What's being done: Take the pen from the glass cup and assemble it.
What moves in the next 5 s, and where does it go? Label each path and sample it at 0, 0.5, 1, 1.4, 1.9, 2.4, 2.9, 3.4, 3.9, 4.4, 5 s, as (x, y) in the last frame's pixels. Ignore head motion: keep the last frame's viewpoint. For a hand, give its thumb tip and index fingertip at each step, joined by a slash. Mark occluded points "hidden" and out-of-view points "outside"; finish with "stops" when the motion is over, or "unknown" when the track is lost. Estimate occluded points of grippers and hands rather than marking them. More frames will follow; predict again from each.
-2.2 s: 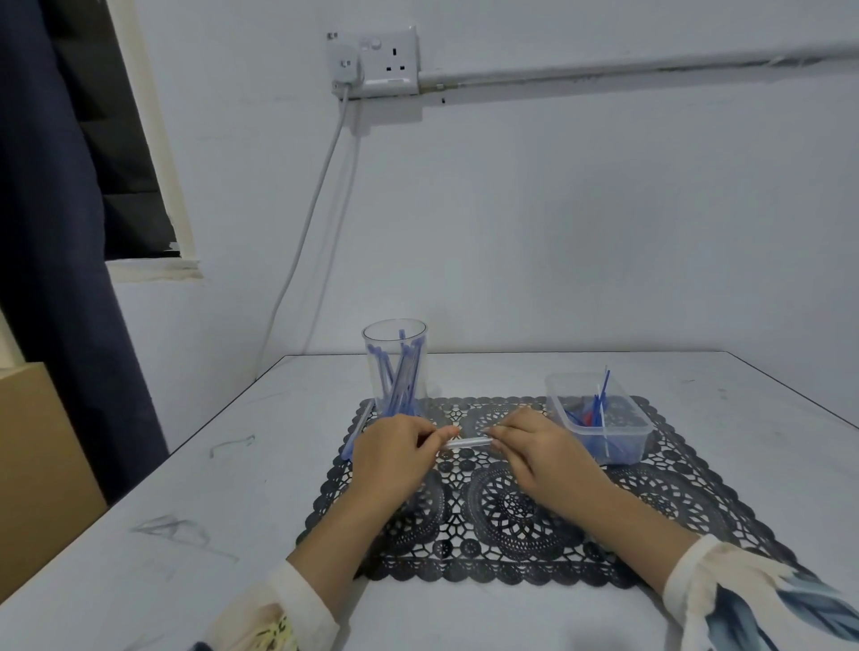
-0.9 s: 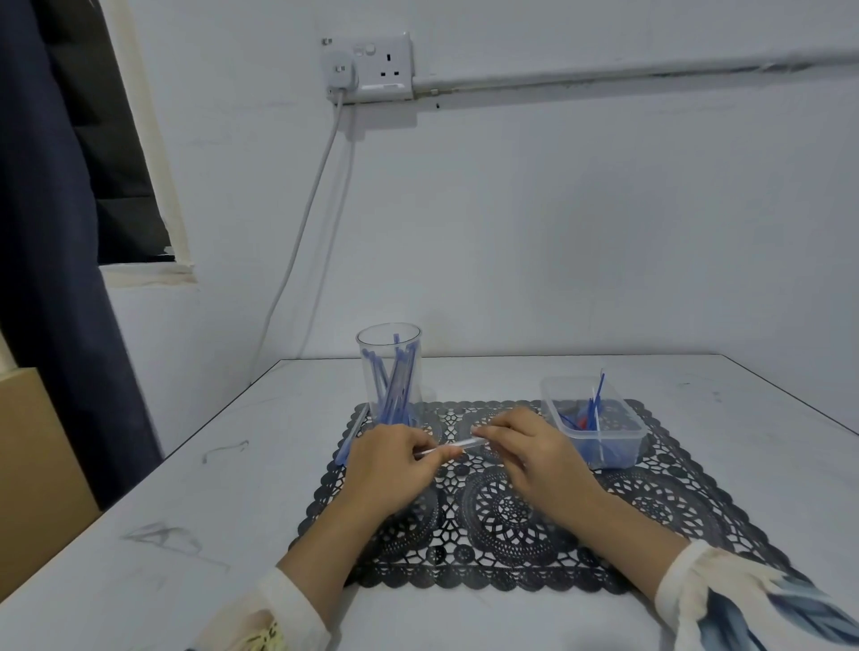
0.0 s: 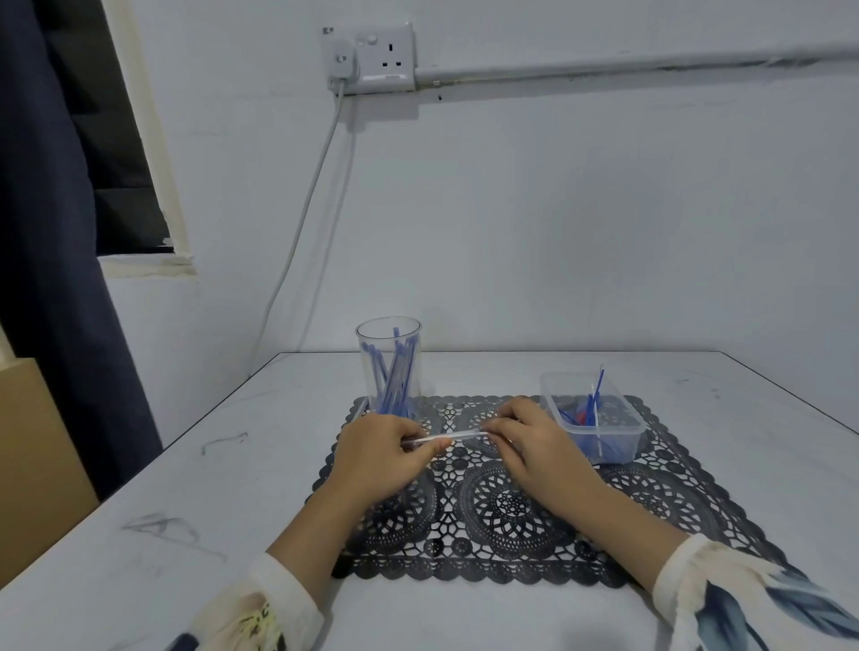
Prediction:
clear pen barrel: (436, 438) (433, 443) (420, 427) (414, 424) (415, 425) (419, 427) (430, 432) (422, 431) stops
white pen refill: hidden hidden (473, 414) (463, 407) (465, 408) (468, 411) (460, 425) (471, 423) (486, 416) (549, 436) (555, 471)
left hand: (450, 432)/(427, 447) (448, 440)/(435, 446) (437, 423)/(424, 432) (427, 415)/(413, 429) (428, 416)/(413, 427) (433, 419)/(417, 432) (449, 426)/(430, 429) (443, 424)/(427, 431) stops
right hand: (487, 433)/(481, 426) (489, 442)/(477, 441) (512, 420)/(486, 384) (499, 438)/(482, 427) (493, 464)/(467, 467) (503, 436)/(478, 428) (498, 443)/(467, 408) (503, 430)/(490, 418) (543, 431)/(518, 407) (556, 415)/(539, 410) (537, 441)/(516, 434)

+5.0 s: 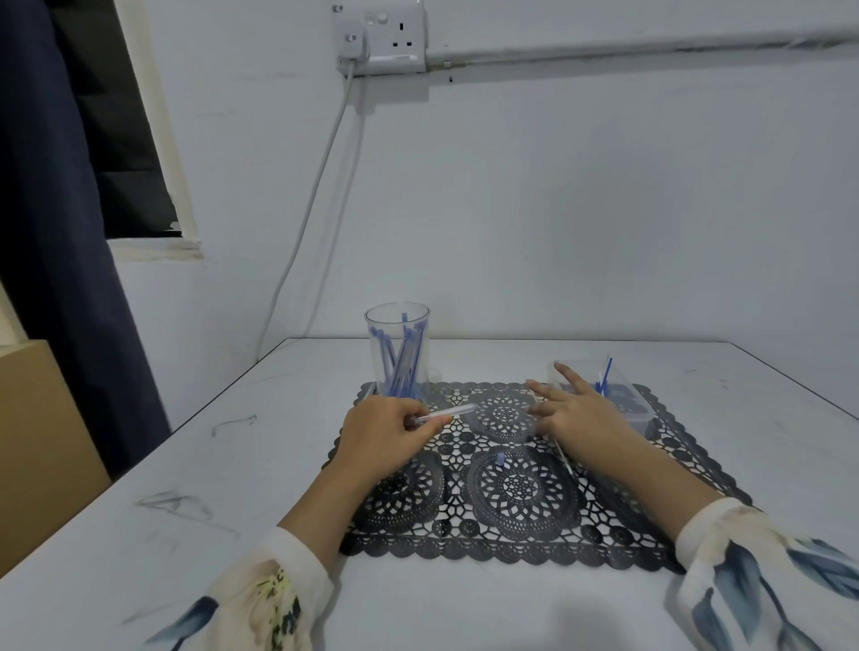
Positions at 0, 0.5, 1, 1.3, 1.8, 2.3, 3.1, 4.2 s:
white pen refill: (562, 456) (551, 442) (565, 446) (565, 446) (565, 446) (565, 446) hidden hidden
blue pen refill: (605, 376) (605, 376) (605, 376) (593, 363) (574, 342) (556, 322) (477, 395) (489, 399)
right hand: (545, 428)/(523, 420) (544, 429)/(525, 419) (538, 405)/(527, 405) (599, 374)/(583, 361) (586, 389)/(592, 382) (571, 338)/(545, 322) (530, 428)/(491, 392) (531, 425)/(488, 392)

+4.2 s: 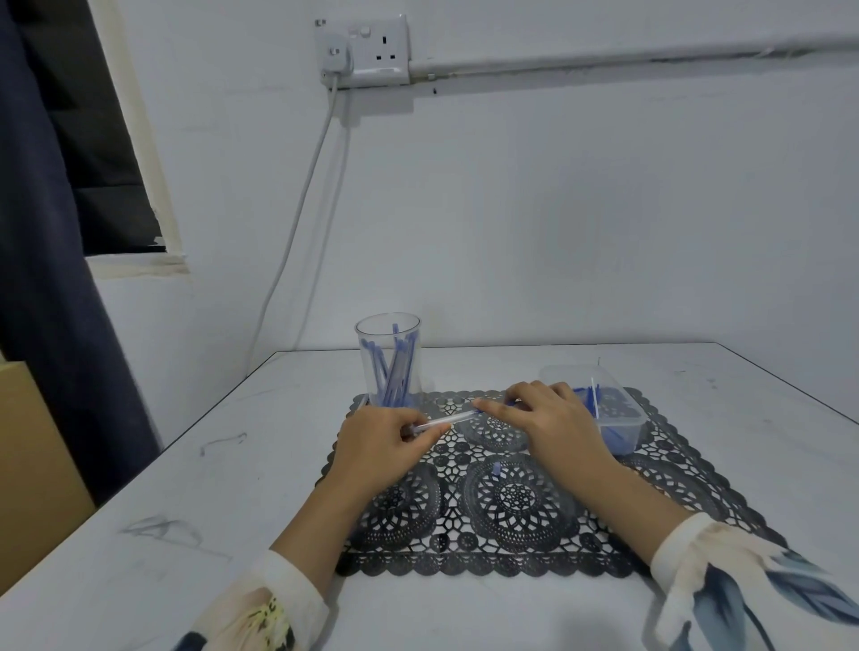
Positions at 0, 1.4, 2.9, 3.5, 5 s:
clear pen barrel: (431, 424) (443, 429) (432, 426) (440, 427) (450, 428)
small blue pen end cap: (497, 467) (497, 467) hidden (491, 416) (495, 418)
blue pen refill: (483, 409) (469, 422) (463, 419) (467, 420) hidden
left hand: (447, 417)/(434, 428) (465, 422)/(448, 433) (453, 419)/(438, 425) (455, 421)/(442, 423) (470, 424)/(453, 431)
right hand: (526, 432)/(482, 401) (505, 422)/(486, 407) (496, 448)/(476, 444) (496, 417)/(486, 400) (494, 400)/(493, 437)

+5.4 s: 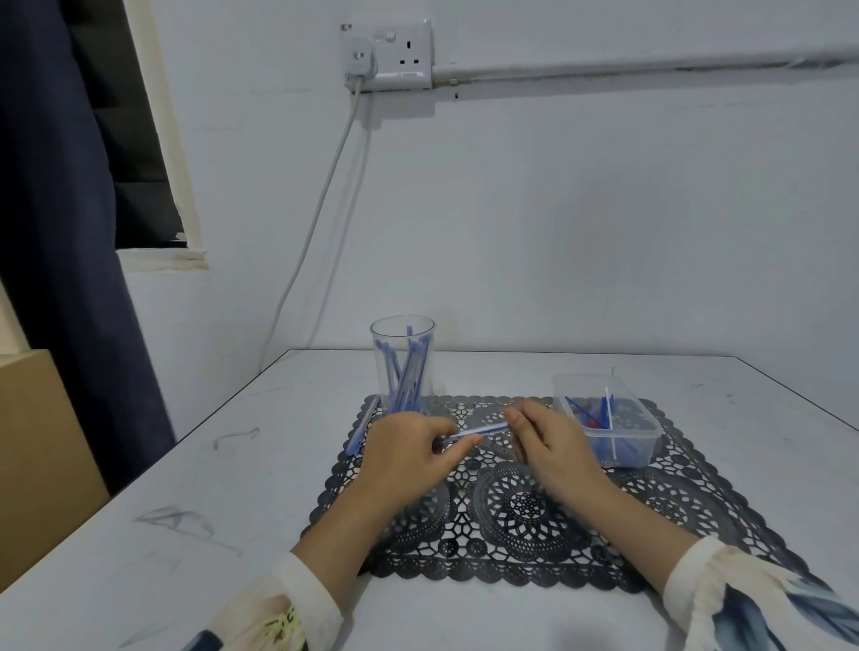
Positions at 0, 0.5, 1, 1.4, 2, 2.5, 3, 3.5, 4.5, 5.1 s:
clear pen barrel: (464, 434) (466, 435) (467, 436) (472, 431) (462, 412) (373, 349) (366, 404) (365, 415) (386, 424) (386, 424)
left hand: (486, 430)/(468, 433) (488, 434)/(472, 438) (486, 438)/(471, 436) (450, 440)/(468, 443) (445, 441)/(457, 419) (372, 371)/(369, 353) (368, 409)/(364, 417) (370, 427)/(354, 405) (363, 391)/(367, 395) (406, 329)/(386, 318)
right hand: (505, 409)/(510, 440) (504, 414)/(510, 443) (502, 417)/(508, 437) (507, 414)/(505, 425) (505, 402)/(514, 444) (453, 486)/(461, 423) (457, 499)/(455, 442) stops

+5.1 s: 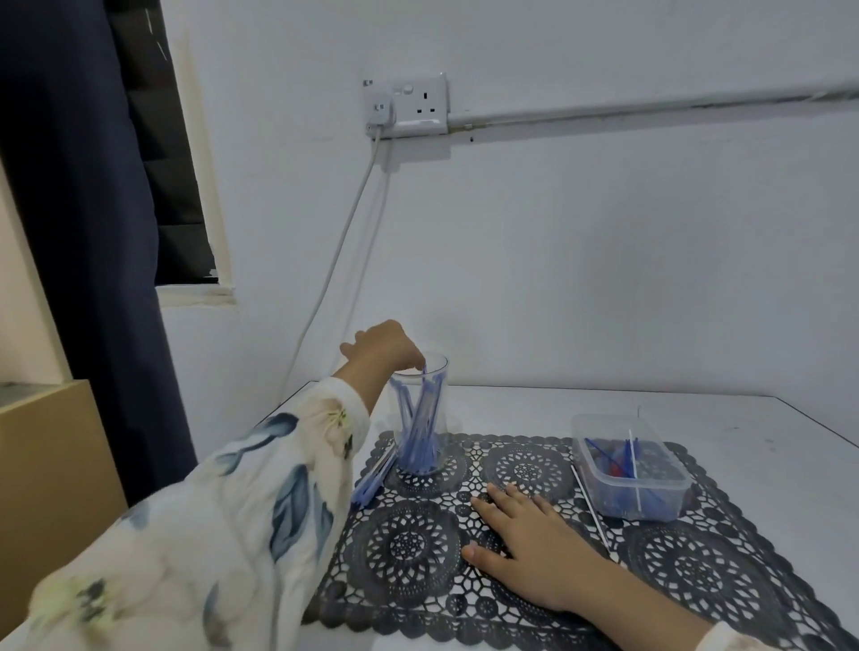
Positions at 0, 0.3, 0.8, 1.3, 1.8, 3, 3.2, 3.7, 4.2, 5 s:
clear pen with blue cap: hidden (421, 405) (424, 298) (418, 371) (444, 475) (475, 488) (471, 500) (468, 492) (468, 486) (462, 486)
left hand: (419, 366)/(400, 355) (433, 396)/(405, 382) (423, 259)/(423, 270) (420, 379)/(424, 342) (456, 485)/(453, 471) (471, 478)/(472, 488) (468, 484)/(454, 526) (476, 480)/(450, 498) (478, 479)/(459, 478) (473, 482)/(456, 476)
right hand: (469, 549)/(466, 486) (470, 551)/(466, 488) (470, 549)/(468, 485) (467, 548)/(469, 488) (477, 497)/(479, 447) (502, 481)/(503, 488) (501, 494)/(503, 502) (498, 493)/(490, 486) (489, 486)/(478, 464) (488, 491)/(476, 460)

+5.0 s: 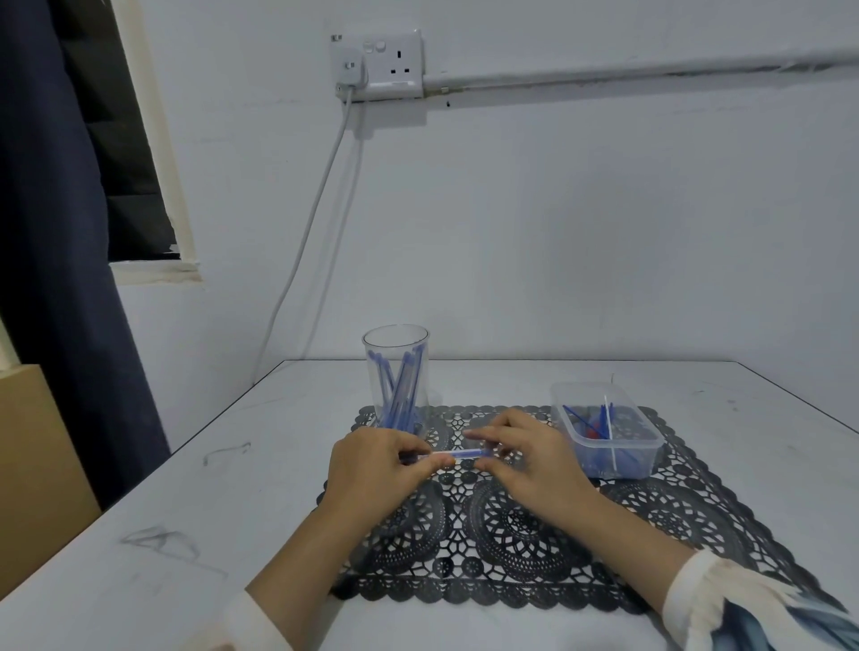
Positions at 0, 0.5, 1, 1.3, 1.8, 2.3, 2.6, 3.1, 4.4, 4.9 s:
clear pen with blue cap: (446, 455) (441, 454) (436, 446) (434, 446) (435, 450) (436, 449) (432, 443) (418, 435) (428, 442) (424, 442)
small blue pen end cap: hidden hidden hidden hidden (478, 448) (480, 446) hidden hidden (504, 478) (504, 478)
blue pen refill: hidden hidden hidden hidden hidden hidden (483, 439) (470, 425) (478, 435) (475, 437)
left hand: (457, 450)/(440, 445) (453, 449)/(435, 442) (448, 441)/(428, 447) (446, 441)/(424, 450) (447, 445)/(426, 452) (449, 447)/(430, 452) (448, 443)/(426, 448) (430, 427)/(411, 441) (443, 434)/(419, 446) (439, 433)/(416, 443)
right hand: (472, 458)/(460, 429) (476, 461)/(472, 448) (483, 445)/(467, 435) (485, 448)/(468, 440) (495, 453)/(467, 442) (500, 450)/(471, 441) (478, 438)/(469, 409) (520, 447)/(498, 419) (510, 438)/(477, 412) (488, 447)/(471, 424)

